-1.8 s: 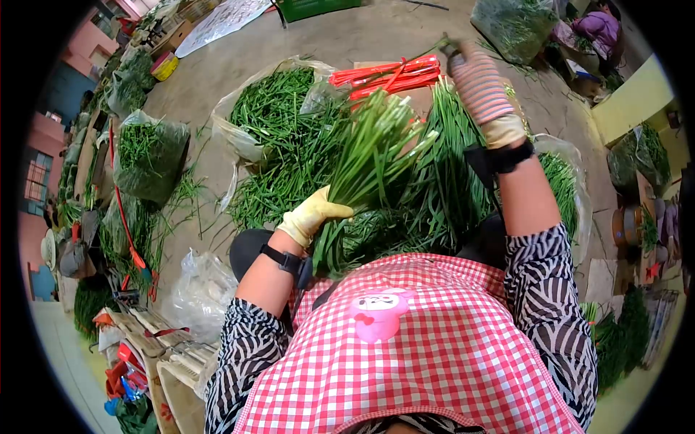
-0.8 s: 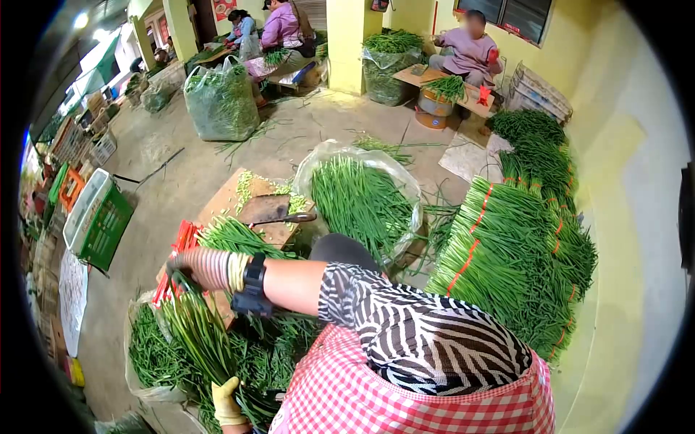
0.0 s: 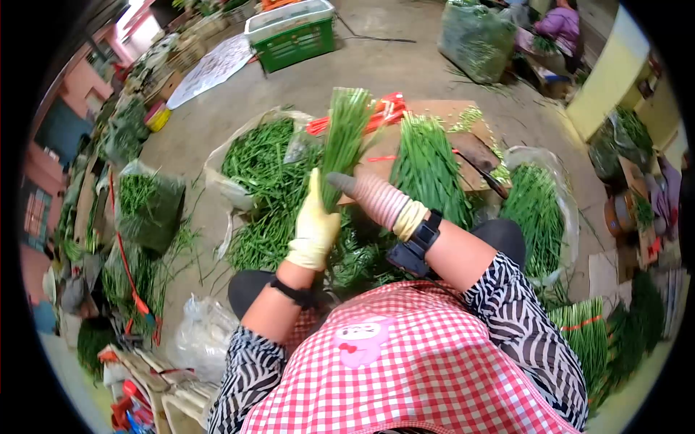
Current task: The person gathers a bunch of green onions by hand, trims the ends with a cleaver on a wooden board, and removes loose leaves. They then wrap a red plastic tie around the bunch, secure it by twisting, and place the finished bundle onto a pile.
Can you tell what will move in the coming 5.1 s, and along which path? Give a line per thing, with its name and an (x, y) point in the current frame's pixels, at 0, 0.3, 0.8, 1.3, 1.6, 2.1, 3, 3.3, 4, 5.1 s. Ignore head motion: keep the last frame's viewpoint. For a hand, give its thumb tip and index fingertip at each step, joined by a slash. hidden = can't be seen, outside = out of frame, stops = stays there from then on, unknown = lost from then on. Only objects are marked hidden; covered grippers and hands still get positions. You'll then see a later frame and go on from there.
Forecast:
bunch of green onions: (339, 165) (359, 180) (318, 207) (307, 203) (309, 205) (315, 205) (325, 208) (326, 210) (321, 205) (325, 210)
left hand: (334, 209)/(318, 173) (352, 225)/(326, 184) (329, 251)/(343, 238) (321, 245)/(335, 218) (322, 245)/(333, 218) (328, 242)/(334, 218) (334, 246)/(340, 225) (333, 249)/(342, 232) (330, 237)/(336, 223) (334, 240)/(339, 228)
right hand: (329, 178)/(326, 169) (342, 178)/(343, 179) (325, 182)/(319, 173) (354, 139)/(359, 144) (366, 133)/(363, 144) (363, 157)/(361, 157) (350, 187)/(347, 178) (353, 177)/(348, 172) (362, 157)/(371, 146) (356, 173)/(353, 153)

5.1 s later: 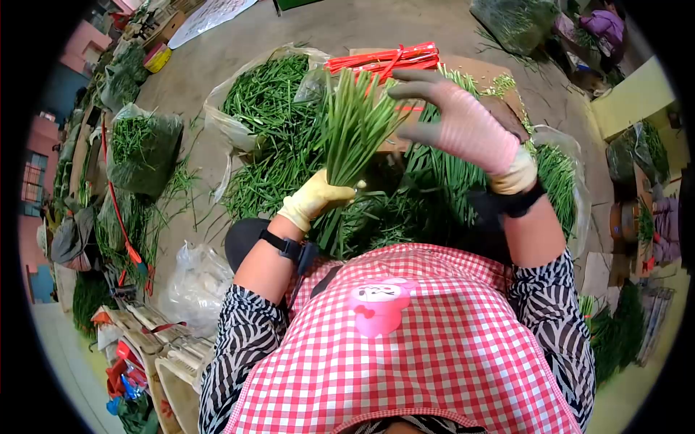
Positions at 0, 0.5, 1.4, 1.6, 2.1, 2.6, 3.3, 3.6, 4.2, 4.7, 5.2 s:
bunch of green onions: (347, 157) (354, 160) (353, 155) (357, 159) (346, 157) (351, 157) (346, 151) (349, 145) (320, 140) (369, 126) (411, 134)
left hand: (355, 192)/(361, 178) (361, 200)/(367, 188) (357, 197)/(366, 178) (361, 200)/(370, 181) (362, 192)/(366, 176) (360, 198)/(369, 182) (354, 187)/(359, 169) (358, 183)/(360, 164) (338, 176)/(344, 160) (380, 159)/(370, 126) (389, 138)/(367, 98)
right hand: (406, 123)/(402, 98) (376, 113)/(382, 80) (428, 150)/(407, 123) (377, 111)/(383, 90) (360, 119)/(357, 98) (371, 105)/(376, 92) (476, 107)/(465, 80) (376, 107)/(380, 99) (396, 190)/(402, 183) (351, 135)/(354, 113) (395, 128)/(391, 123)

